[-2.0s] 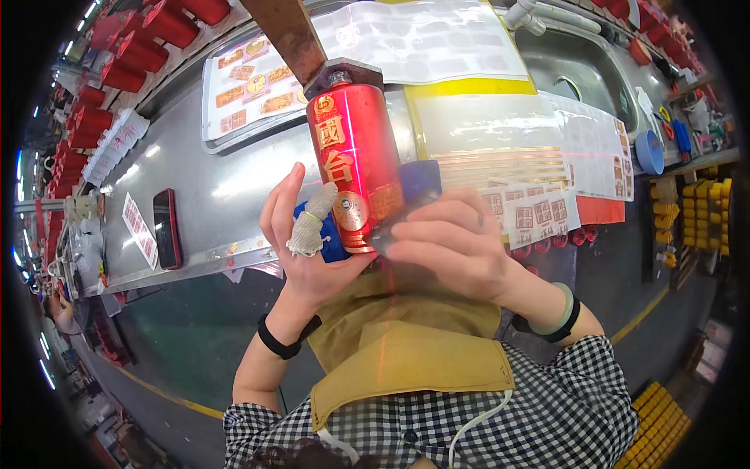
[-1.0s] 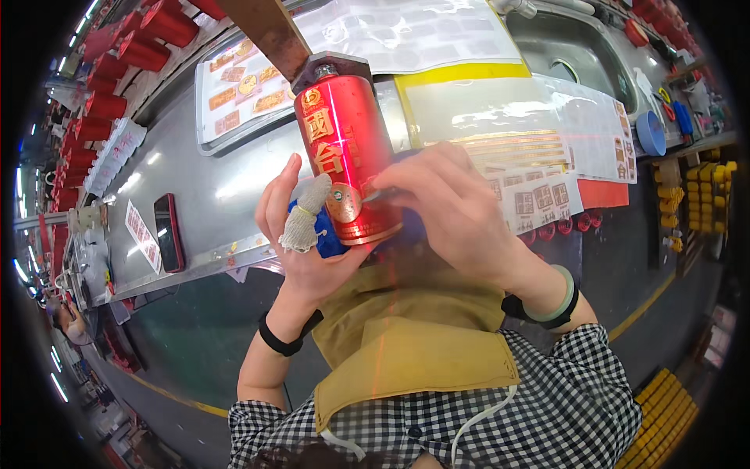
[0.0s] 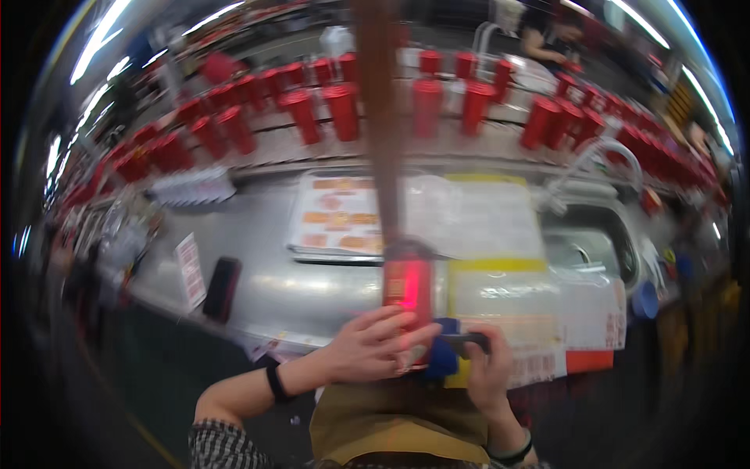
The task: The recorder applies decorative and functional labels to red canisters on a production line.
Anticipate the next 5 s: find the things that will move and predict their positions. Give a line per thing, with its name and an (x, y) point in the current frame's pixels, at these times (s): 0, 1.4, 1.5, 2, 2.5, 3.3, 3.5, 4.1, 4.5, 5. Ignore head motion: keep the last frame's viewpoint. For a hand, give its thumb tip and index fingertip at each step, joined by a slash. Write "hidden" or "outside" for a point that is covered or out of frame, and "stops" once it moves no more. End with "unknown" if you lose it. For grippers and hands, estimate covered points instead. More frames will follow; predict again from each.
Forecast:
flat dark scraper card: (465, 342) (487, 337) (484, 337) (492, 328) (495, 326) (441, 339) (454, 317) (485, 297) (461, 291) (447, 291)
left hand: (409, 358)/(411, 355) (421, 354)/(409, 352) (419, 356)/(407, 353) (422, 354)/(434, 340) (422, 356)/(412, 349) (432, 350)/(406, 299) (435, 357)/(410, 305) (416, 359)/(396, 300) (421, 354)/(411, 320) (430, 364)/(437, 339)
right hand: (467, 344)/(471, 332) (494, 331)/(495, 319) (491, 332)/(493, 319) (493, 323)/(496, 311) (497, 321)/(500, 307) (449, 346)/(441, 341) (458, 320)/(453, 312) (487, 300)/(489, 287) (466, 296)/(463, 284) (449, 296)/(447, 284)

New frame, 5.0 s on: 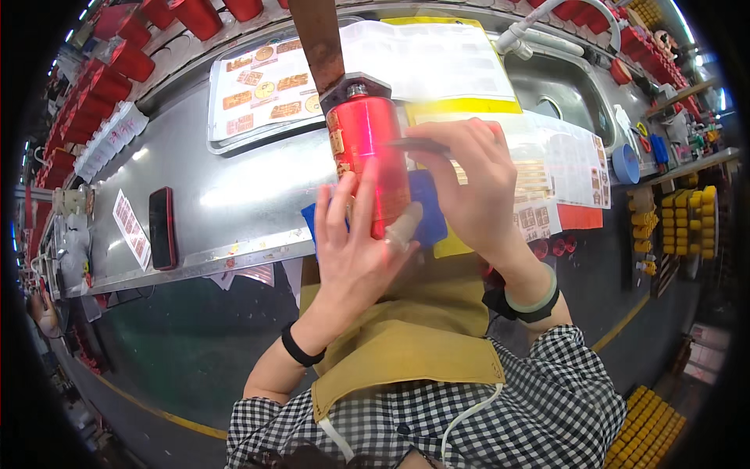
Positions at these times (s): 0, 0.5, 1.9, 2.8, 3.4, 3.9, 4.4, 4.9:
red canister with gold lettering: (369, 164) (365, 171) (382, 169) (385, 172) (376, 161) (376, 170) stops
flat dark scraper card: (416, 145) (394, 162) (424, 188) (431, 188) hidden hidden (404, 178) (404, 135)
left hand: (410, 244)/(412, 211) (377, 245)/(332, 187) (407, 231)/(377, 187) (417, 224)/(363, 169) (395, 241)/(358, 176) (386, 239)/(342, 186) (405, 246)/(340, 185) (386, 246)/(339, 185)
right hand: (419, 152)/(416, 135) (414, 163)/(408, 157) (441, 191)/(429, 188) (434, 185)/(424, 175) (407, 231)/(391, 226) (409, 264)/(394, 252) (426, 184)/(412, 172) (411, 144)/(411, 128)

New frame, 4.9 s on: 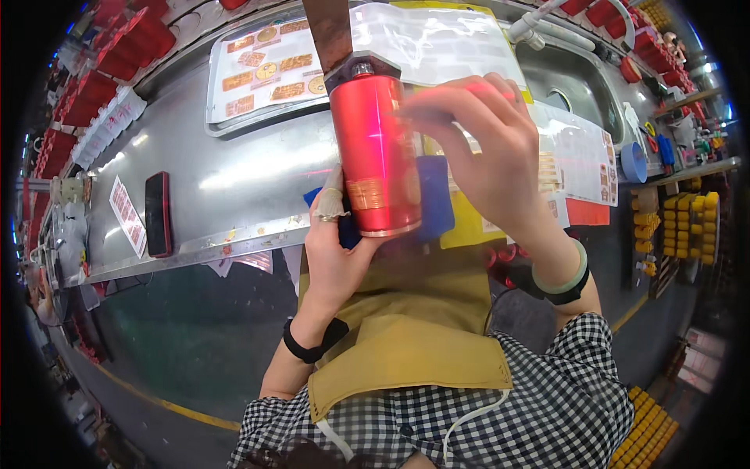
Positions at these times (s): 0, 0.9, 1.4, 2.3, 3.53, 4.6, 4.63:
flat dark scraper card: (412, 115) (433, 232) (446, 223) (455, 210) (457, 210) (441, 218) (441, 218)
left hand: (389, 232)/(341, 168) (377, 227)/(379, 212) (361, 227)/(338, 202) (363, 207)/(334, 155) (355, 214)/(331, 157) (381, 236)/(335, 160) (381, 237)/(336, 161)
right hand: (419, 124)/(420, 107) (429, 222)/(435, 207) (445, 212)/(447, 199) (457, 198)/(455, 182) (437, 200)/(435, 196) (415, 229)/(424, 206) (414, 229)/(423, 206)

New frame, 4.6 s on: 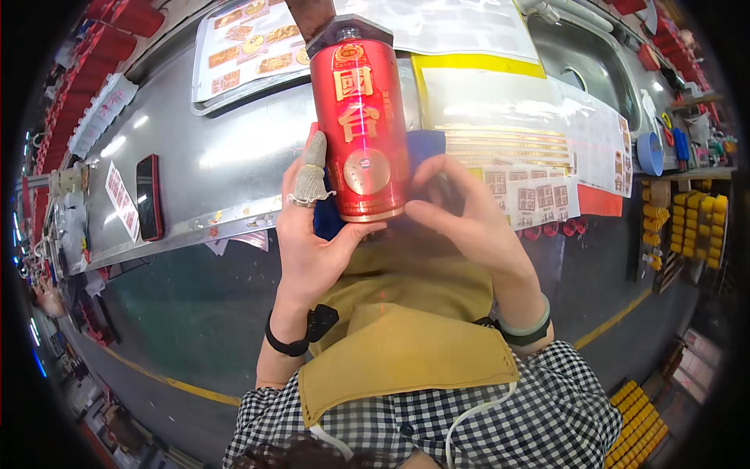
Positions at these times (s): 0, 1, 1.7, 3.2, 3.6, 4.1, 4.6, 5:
flat dark scraper card: (436, 199) (433, 217) (425, 218) (423, 207) (424, 209) (426, 209) (435, 217) (430, 227)
left hand: (370, 218)/(318, 136) (380, 222)/(320, 137) (389, 196)/(318, 115) (372, 200)/(316, 127) (368, 230)/(340, 195) (370, 209)/(363, 202) (378, 218)/(366, 190) (363, 207)/(326, 160)
right hand: (405, 211)/(416, 186) (424, 196)/(428, 175) (419, 200)/(425, 189) (398, 196)/(420, 182) (416, 186)/(423, 185) (435, 183)/(435, 183) (436, 200)/(441, 183) (428, 206)/(433, 192)

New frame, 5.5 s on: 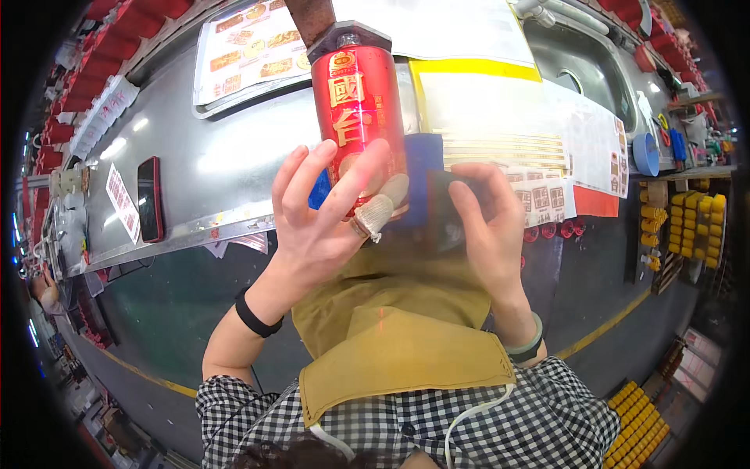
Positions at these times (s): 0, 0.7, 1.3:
flat dark scraper card: (452, 209) (411, 200) (477, 174)
left hand: (377, 204)/(393, 186) (363, 206)/(324, 157) outside/(109, 334)
right hand: (453, 188)/(453, 172) (437, 208)/(424, 201) (474, 180)/(483, 161)

